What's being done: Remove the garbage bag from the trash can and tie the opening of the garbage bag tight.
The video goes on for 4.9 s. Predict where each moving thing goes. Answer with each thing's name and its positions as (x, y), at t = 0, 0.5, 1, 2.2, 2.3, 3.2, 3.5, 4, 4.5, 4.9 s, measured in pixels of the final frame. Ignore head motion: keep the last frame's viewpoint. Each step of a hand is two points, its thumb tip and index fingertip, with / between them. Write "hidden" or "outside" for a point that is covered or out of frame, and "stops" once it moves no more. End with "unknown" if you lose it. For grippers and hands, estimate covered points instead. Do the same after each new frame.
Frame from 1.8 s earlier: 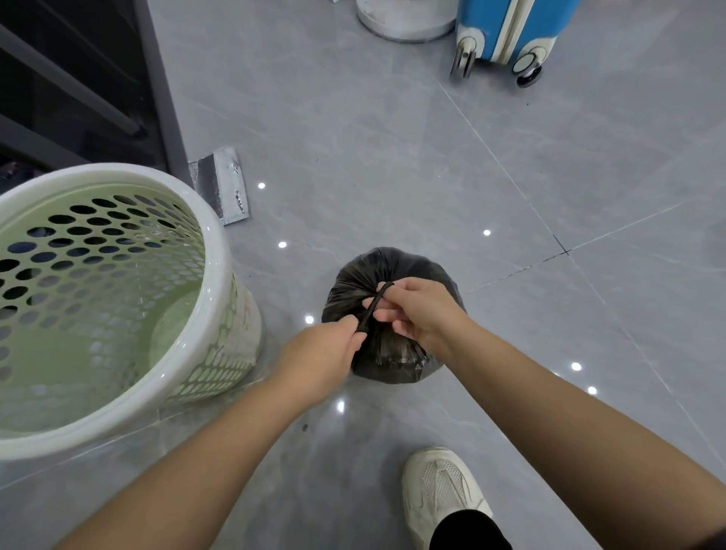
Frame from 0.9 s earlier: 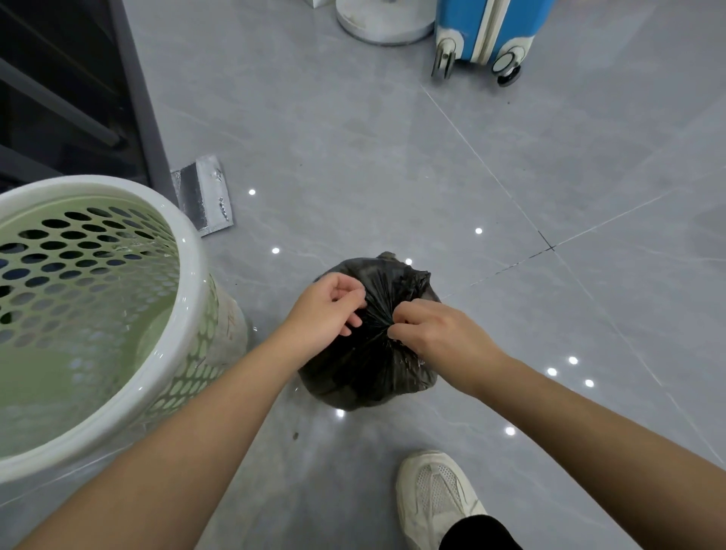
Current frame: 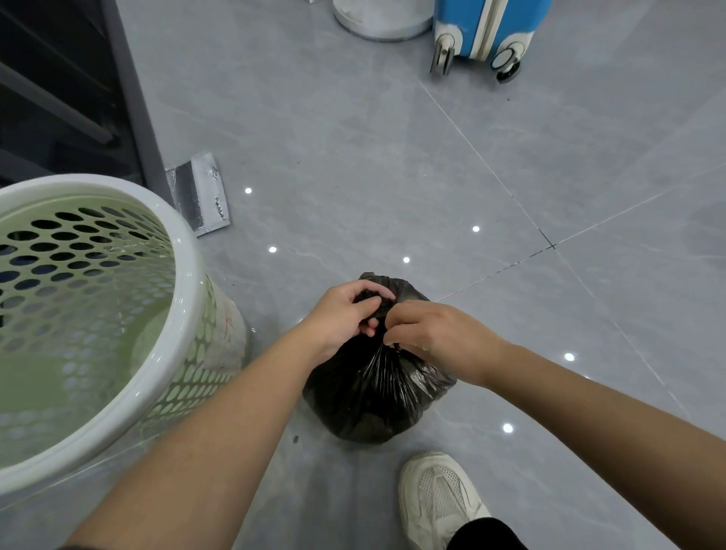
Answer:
black garbage bag: (377, 365) (376, 361) (377, 358) (382, 348) (383, 348) (392, 353) (383, 352) (389, 350) (387, 340) (387, 337)
left hand: (377, 303)/(394, 302) (378, 319)/(375, 308) (372, 293)/(380, 315) (374, 325)/(381, 302) (373, 316)/(376, 316) (394, 322)/(390, 314) (379, 313)/(380, 336) (394, 323)/(394, 315) (375, 296)/(380, 309) (394, 317)/(395, 316)
right hand: (394, 341)/(388, 343) (403, 329)/(387, 326) (399, 324)/(387, 312) (399, 314)/(389, 314) (396, 316)/(388, 317) (405, 316)/(395, 316) (404, 327)/(391, 318) (405, 319)/(394, 317) (403, 315)/(392, 311) (405, 311)/(393, 301)

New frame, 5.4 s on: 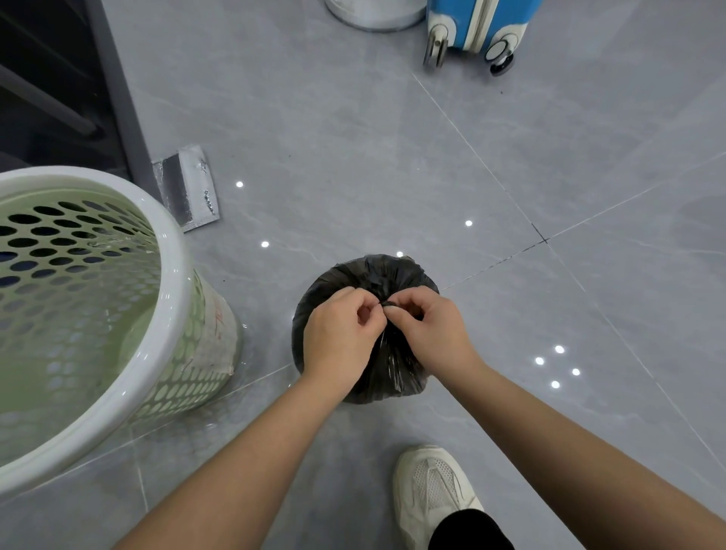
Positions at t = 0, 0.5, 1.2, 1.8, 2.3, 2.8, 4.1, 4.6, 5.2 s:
black garbage bag: (379, 335) (375, 346) (380, 345) (364, 334) (365, 332) (363, 322) hidden hidden hidden
left hand: (377, 307)/(379, 315) (384, 318)/(387, 320) (384, 312)/(388, 311) (355, 311)/(359, 311) (353, 328)/(352, 331) (329, 333)/(337, 326) unknown
right hand: (388, 308)/(385, 309) (396, 313)/(391, 320) (396, 306)/(392, 319) (390, 324)/(386, 321) (417, 332)/(409, 326) (397, 320)/(396, 315) unknown

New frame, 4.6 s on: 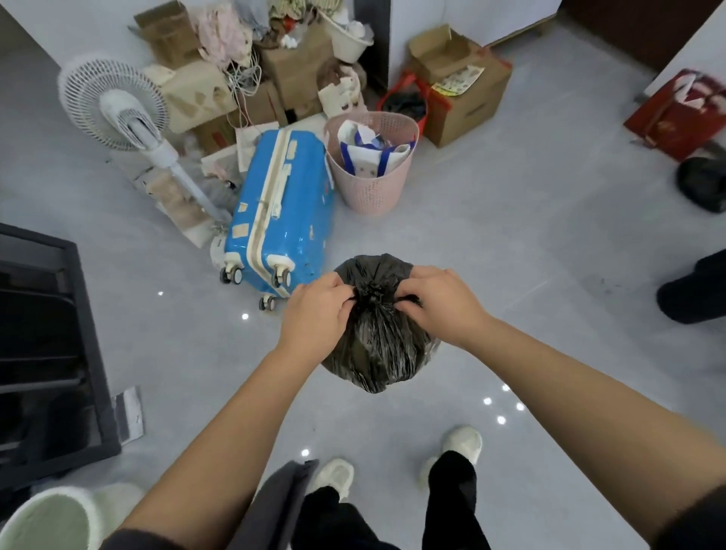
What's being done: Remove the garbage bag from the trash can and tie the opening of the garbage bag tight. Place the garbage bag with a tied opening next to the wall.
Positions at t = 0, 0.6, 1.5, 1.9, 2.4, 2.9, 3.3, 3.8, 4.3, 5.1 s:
black garbage bag: (378, 324) (535, 183) (677, 32) (708, 11) outside (676, 125) (657, 142) (646, 153) stops
left hand: (346, 300)/(349, 302) (525, 143)/(524, 147) outside outside outside (681, 115)/(680, 111) (661, 136)/(662, 133) (634, 154)/(653, 137) (647, 138)/(664, 122) outside
right hand: (398, 304)/(396, 301) (563, 150)/(557, 153) (712, 2)/(705, 7) outside outside (700, 116)/(693, 119) (680, 137)/(675, 136) (651, 157)/(669, 139) (669, 145)/(685, 128) outside

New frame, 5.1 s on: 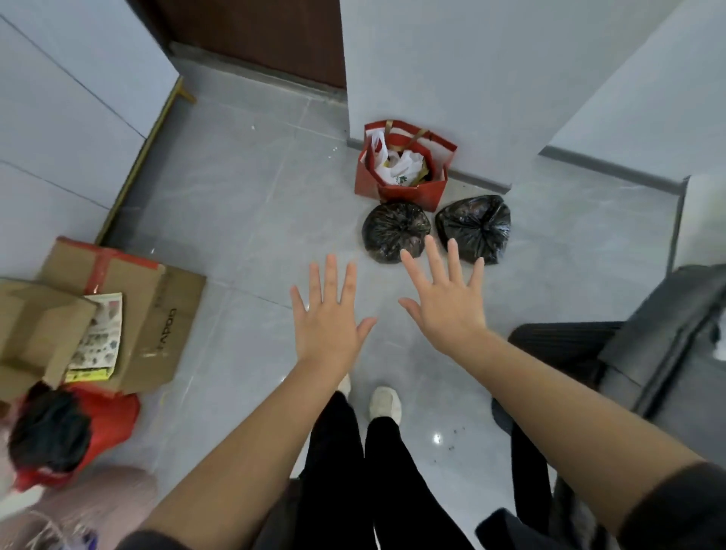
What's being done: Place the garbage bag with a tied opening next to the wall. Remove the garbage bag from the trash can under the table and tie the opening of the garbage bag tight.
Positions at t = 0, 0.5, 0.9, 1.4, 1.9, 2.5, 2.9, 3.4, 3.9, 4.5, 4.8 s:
left hand: (374, 312)/(348, 261) outside/(277, 534) outside outside outside outside outside outside outside outside outside
right hand: (400, 295)/(408, 249) outside/(390, 513) outside outside outside outside outside outside outside outside outside

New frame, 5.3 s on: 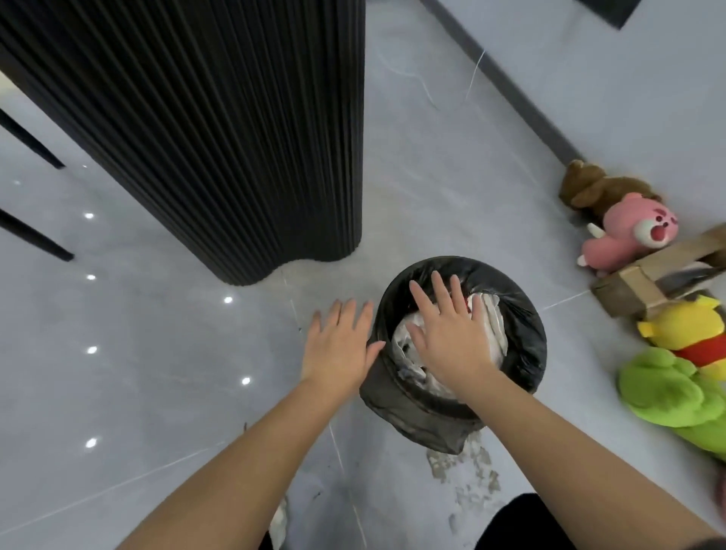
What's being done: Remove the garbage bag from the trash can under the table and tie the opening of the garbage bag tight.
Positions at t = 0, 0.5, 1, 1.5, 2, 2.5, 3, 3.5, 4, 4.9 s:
black garbage bag with paper waste: (456, 352) (456, 352) (444, 354) (440, 346) (448, 341) (474, 353) (476, 328) (436, 344) (428, 339) (461, 339)
left hand: (379, 339)/(361, 302) (376, 317)/(360, 303) (360, 304)/(363, 304) (375, 307)/(367, 303) (355, 314)/(365, 323) (417, 343)/(386, 363) (389, 314)/(400, 324) (399, 304)/(405, 297) (393, 321)/(397, 317) (384, 330)/(380, 328)
right hand: (409, 321)/(416, 282) (409, 315)/(387, 283) (393, 306)/(387, 287) (415, 261)/(398, 256) (513, 262)/(517, 279) (536, 281)/(554, 310) (537, 288)/(529, 290) (425, 329)/(402, 296) (416, 299)/(395, 314) (430, 318)/(425, 309)

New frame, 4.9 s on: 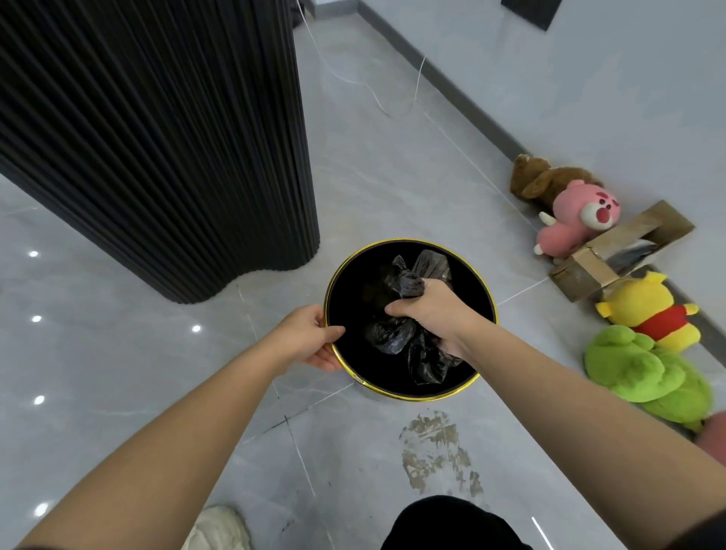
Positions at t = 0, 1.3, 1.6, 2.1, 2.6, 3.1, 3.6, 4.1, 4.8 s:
black garbage bag with paper waste: (415, 327) (352, 283) (219, 338) (216, 376) (248, 369) (241, 367) (236, 376) (226, 378) (234, 413)
left hand: (341, 330)/(337, 329) (261, 248)/(256, 238) (149, 313)/(165, 259) (205, 337)/(214, 321) (253, 341)/(248, 317) (220, 332)/(228, 303) (239, 319)/(247, 310) (257, 302)/(268, 304) (267, 282)/(275, 292)
right hand: (385, 310)/(379, 302) (298, 152)/(335, 145) (162, 208)/(166, 208) (192, 293)/(213, 299) (238, 296)/(249, 318) (255, 306)/(243, 311) (221, 328)/(230, 313) (199, 376)/(228, 314) (211, 369)/(223, 368)

